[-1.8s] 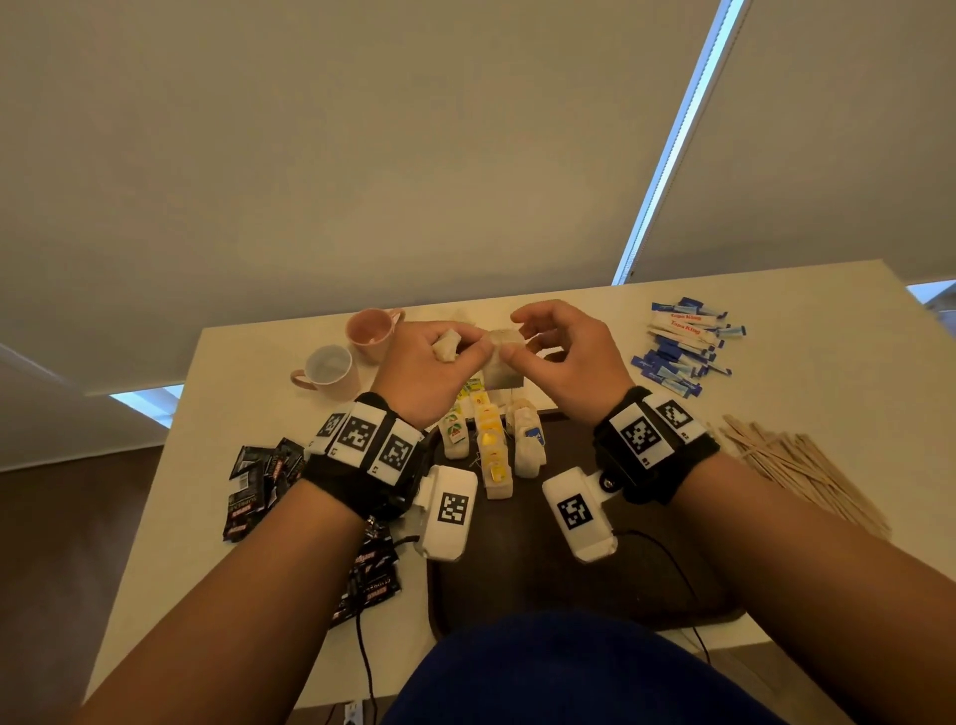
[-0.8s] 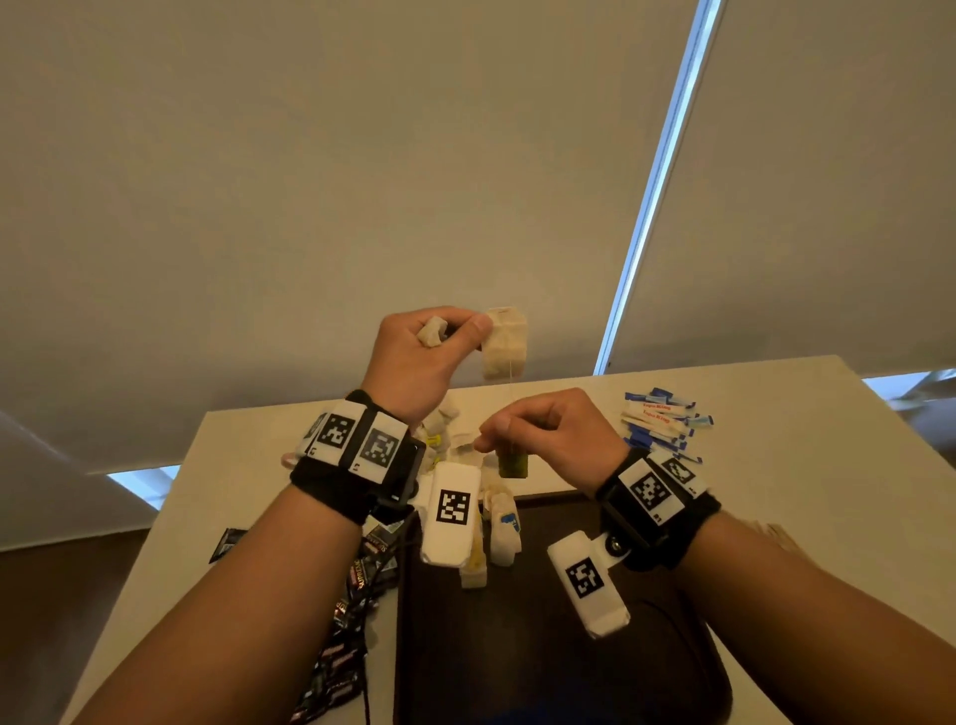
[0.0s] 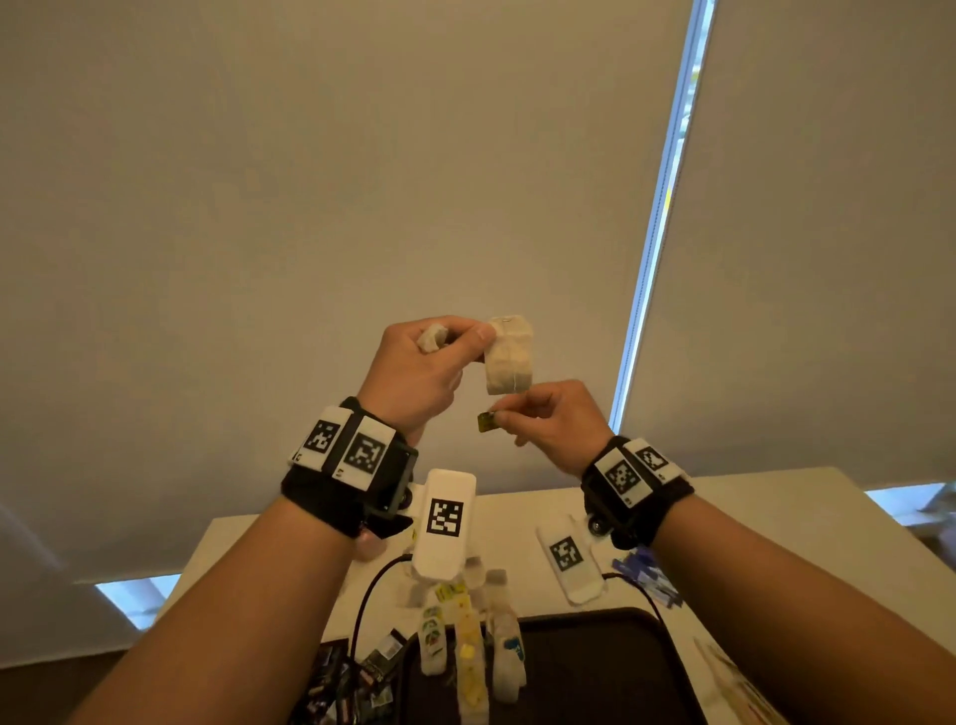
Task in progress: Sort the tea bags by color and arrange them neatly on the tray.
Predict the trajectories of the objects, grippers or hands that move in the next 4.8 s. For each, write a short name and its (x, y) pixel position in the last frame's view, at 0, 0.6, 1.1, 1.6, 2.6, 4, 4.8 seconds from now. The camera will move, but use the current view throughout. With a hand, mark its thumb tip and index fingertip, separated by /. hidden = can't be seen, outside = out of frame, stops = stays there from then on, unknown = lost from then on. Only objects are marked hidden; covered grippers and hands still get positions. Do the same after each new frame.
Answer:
tea bag with green tag: (509, 354) (503, 370) (488, 376) (481, 389) (429, 637) hidden hidden
tea bag with yellow tag: hidden hidden hidden hidden hidden (446, 559) (495, 511)
left hand: (481, 328)/(492, 335) (478, 341)/(489, 350) (464, 347)/(474, 356) (465, 378)/(469, 380) (412, 564)/(410, 573) (456, 514)/(472, 517) (486, 519)/(501, 506)
right hand: (498, 416)/(494, 412) (498, 314)/(492, 292) (503, 324)/(493, 329) (492, 381)/(493, 383) (432, 647)/(435, 639) (462, 564)/(449, 547) (503, 502)/(500, 496)

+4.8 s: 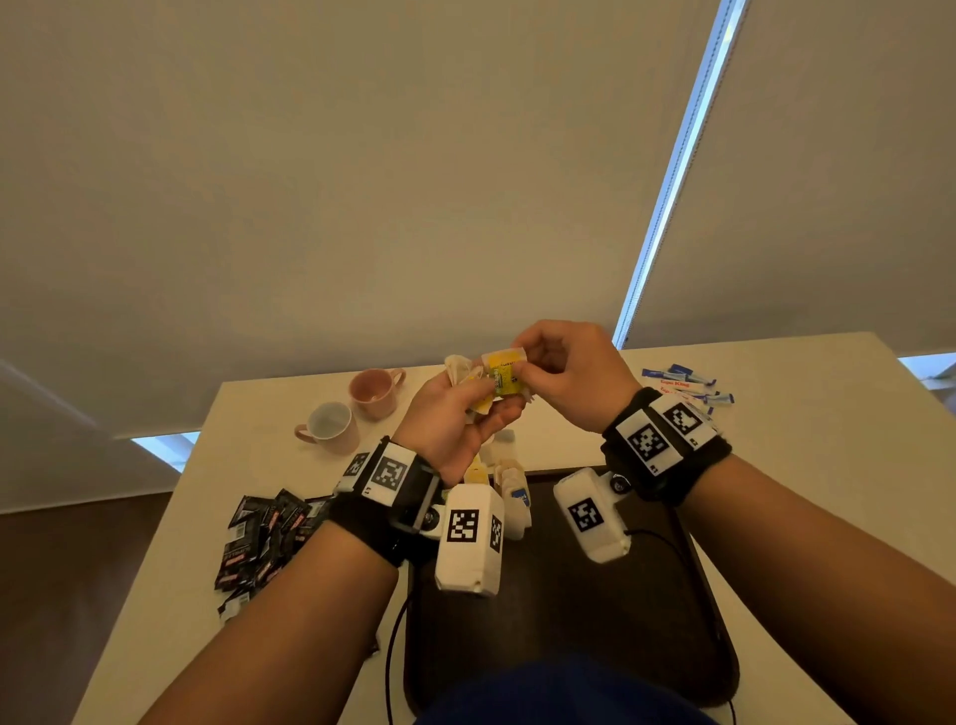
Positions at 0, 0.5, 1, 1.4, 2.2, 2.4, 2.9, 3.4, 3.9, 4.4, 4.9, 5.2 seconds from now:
tea bag with yellow tag: (505, 372) (506, 375) (487, 436) (477, 533) (482, 551) stops
tea bag with yellow tag: hidden hidden hidden hidden hidden hidden (437, 428) (462, 365) (453, 350) (456, 345) (464, 323) (460, 317)
left hand: (494, 381)/(510, 368) (482, 380)/(491, 375) (444, 425)/(449, 423) (426, 471)/(434, 468) (435, 481)/(439, 477) (437, 473)/(443, 467) (443, 397)/(465, 399) (467, 332)/(496, 324) (453, 312)/(484, 308) (446, 329)/(478, 323) (435, 345)/(462, 336) (440, 362)/(463, 357)
right hand: (513, 363)/(510, 356) (517, 359)/(522, 365) (496, 425)/(501, 425) (475, 523)/(479, 518) (486, 537)/(492, 530) (477, 474)/(486, 489) (468, 403)/(476, 404) (481, 331)/(495, 325) (455, 362)/(461, 338) (469, 327)/(463, 321) (489, 306)/(481, 308) (497, 303)/(488, 303)

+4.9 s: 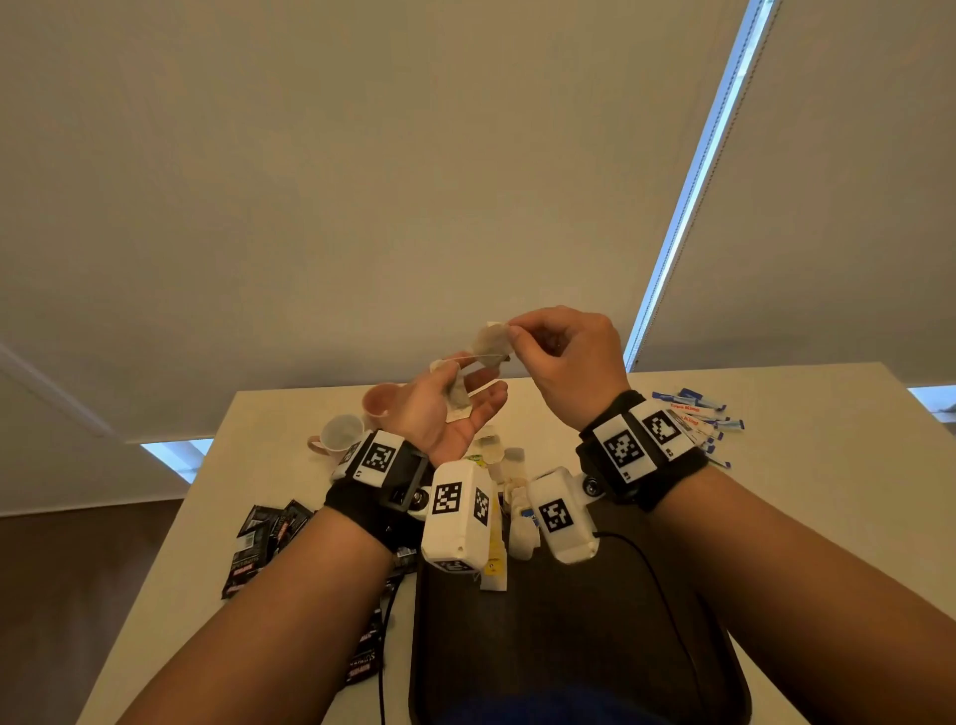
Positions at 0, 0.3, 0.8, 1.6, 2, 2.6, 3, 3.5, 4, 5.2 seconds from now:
tea bag with yellow tag: (491, 342) (488, 336) (505, 379) (499, 551) (493, 588) stops
tea bag with green tag: (453, 384) (452, 400) (424, 402) (422, 441) (422, 456) (437, 459) (445, 438) (488, 406) (508, 400) (494, 383)
left hand: (457, 362)/(483, 354) (460, 379)/(482, 374) (437, 372)/(439, 381) (440, 438)/(452, 445) (443, 457)/(454, 465) (447, 468)/(465, 465) (454, 439)/(469, 439) (463, 393)/(477, 419) (495, 391)/(497, 382) (480, 361)/(487, 360)
right hand: (511, 326)/(504, 328) (520, 323)/(511, 324) (516, 367)/(520, 352) (503, 544)/(495, 547) (495, 575)/(472, 567) (480, 552)/(484, 536) (480, 428)/(478, 420) (503, 391)/(503, 387) (513, 385)/(502, 393) (498, 465)/(489, 457)

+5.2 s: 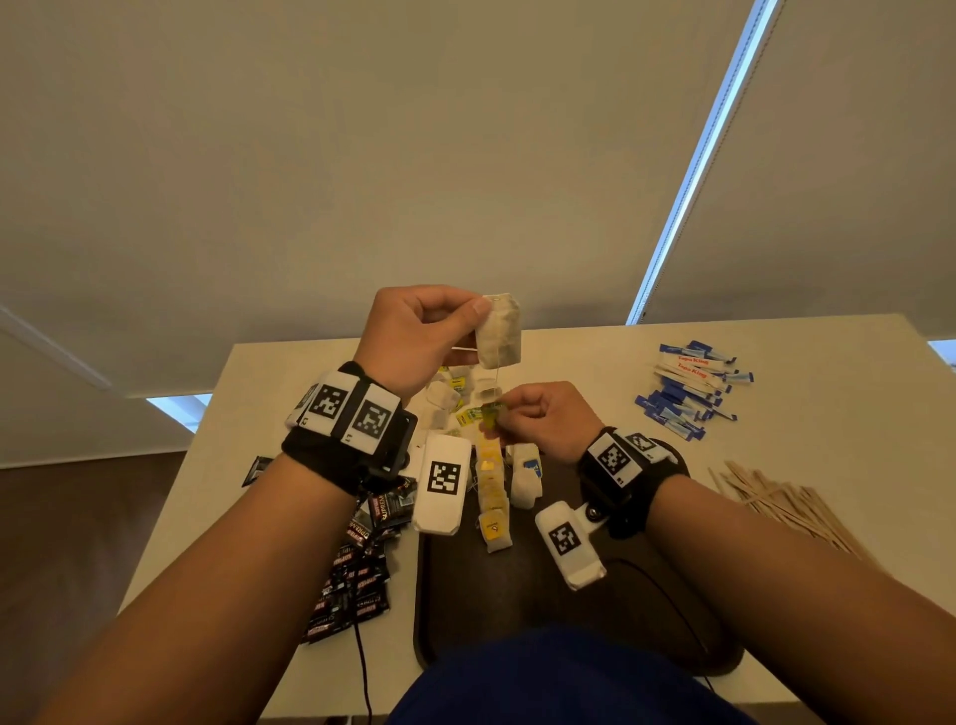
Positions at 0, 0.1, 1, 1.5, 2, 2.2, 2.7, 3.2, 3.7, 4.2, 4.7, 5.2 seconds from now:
tea bag with green tag: (497, 330) (502, 348) (490, 396) (479, 388) (457, 426) (452, 456) (456, 481) (453, 480) (452, 479) (452, 479) (446, 483) (442, 481)
left hand: (482, 306)/(489, 305) (484, 321)/(492, 322) (482, 363)/(486, 369) (464, 364)/(474, 362) (452, 421)/(453, 413) (439, 429)/(439, 424) (429, 438)/(433, 436) (425, 435)/(430, 436) (426, 441)/(430, 441) (431, 459)/(434, 465) (428, 474)/(431, 473) (425, 467)/(434, 463)
right hand: (501, 416)/(492, 409) (505, 397)/(499, 394) (496, 334)/(487, 340) (486, 370)/(493, 371) (463, 421)/(463, 415) (461, 447)/(461, 441) (467, 467)/(469, 465) (461, 466)/(467, 458) (461, 453)/(464, 454) (451, 487)/(466, 478) stops

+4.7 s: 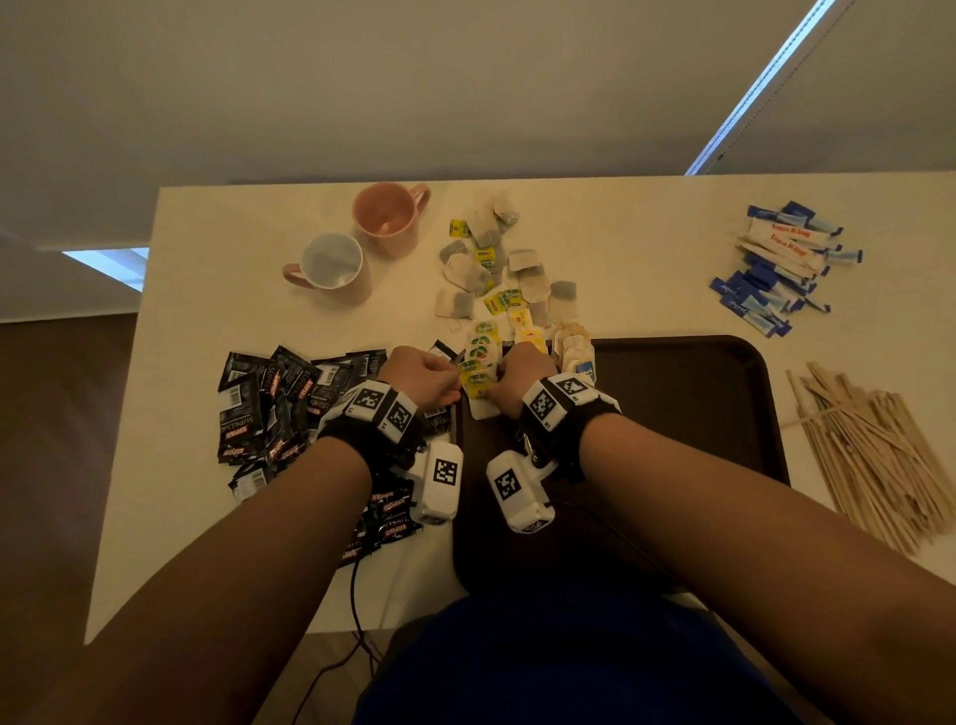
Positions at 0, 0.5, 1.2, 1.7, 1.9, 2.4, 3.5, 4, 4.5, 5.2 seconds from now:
bunch of tea bags: (471, 253) (471, 253) (471, 253) (471, 253) (471, 253) (471, 253) (494, 251) (481, 235) (510, 204) (579, 266)
left hand: (456, 382)/(462, 382) (452, 373)/(466, 370) (451, 368)/(462, 358) (448, 369)/(457, 363) (454, 371)/(461, 365) (442, 351)/(453, 346) (482, 272)/(492, 253) (478, 247)/(479, 226) (520, 243)/(522, 198) (631, 311)/(606, 260)
right hand: (485, 388)/(505, 375) (486, 396)/(503, 378) (480, 373)/(494, 372) (481, 373)/(498, 377) (486, 402)/(498, 389) (475, 385)/(496, 388) (508, 406)/(515, 432) (519, 394)/(524, 424) (554, 272)/(549, 277) (598, 274)/(534, 307)

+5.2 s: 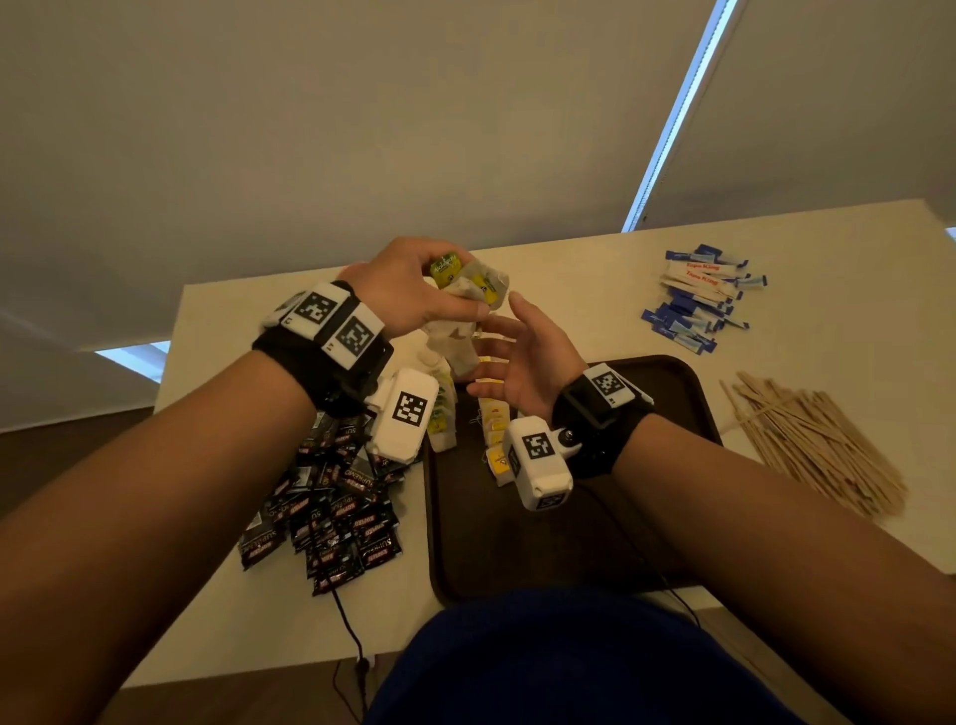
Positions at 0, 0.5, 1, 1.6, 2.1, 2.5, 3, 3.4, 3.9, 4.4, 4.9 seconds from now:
bunch of tea bags: (468, 284) (439, 308) (429, 326) (410, 319) (401, 319) (388, 317) (382, 317) (402, 325) (423, 317) (400, 303) (388, 300)
tea bag with green tag: hidden (484, 333) (476, 335) (495, 349) (529, 340) (550, 329) (549, 337) (518, 336) (507, 339) (497, 341) (510, 323)
left hand: (508, 311)/(494, 282) (466, 320)/(458, 298) (455, 315)/(459, 319) (427, 304)/(423, 318) (411, 309)/(408, 320) (396, 302)/(393, 313) (392, 296)/(396, 310) (414, 299)/(417, 309) (437, 297)/(445, 302) (433, 286)/(424, 288) (420, 290)/(422, 274)
right hand: (503, 298)/(463, 330) (483, 336)/(481, 327) (474, 344)/(474, 330) (487, 355)/(491, 345) (531, 337)/(534, 327) (552, 331)/(544, 313) (543, 328)/(534, 316) (515, 330)/(494, 323) (427, 333)/(457, 342) (474, 316)/(473, 342) (520, 337)/(491, 307)

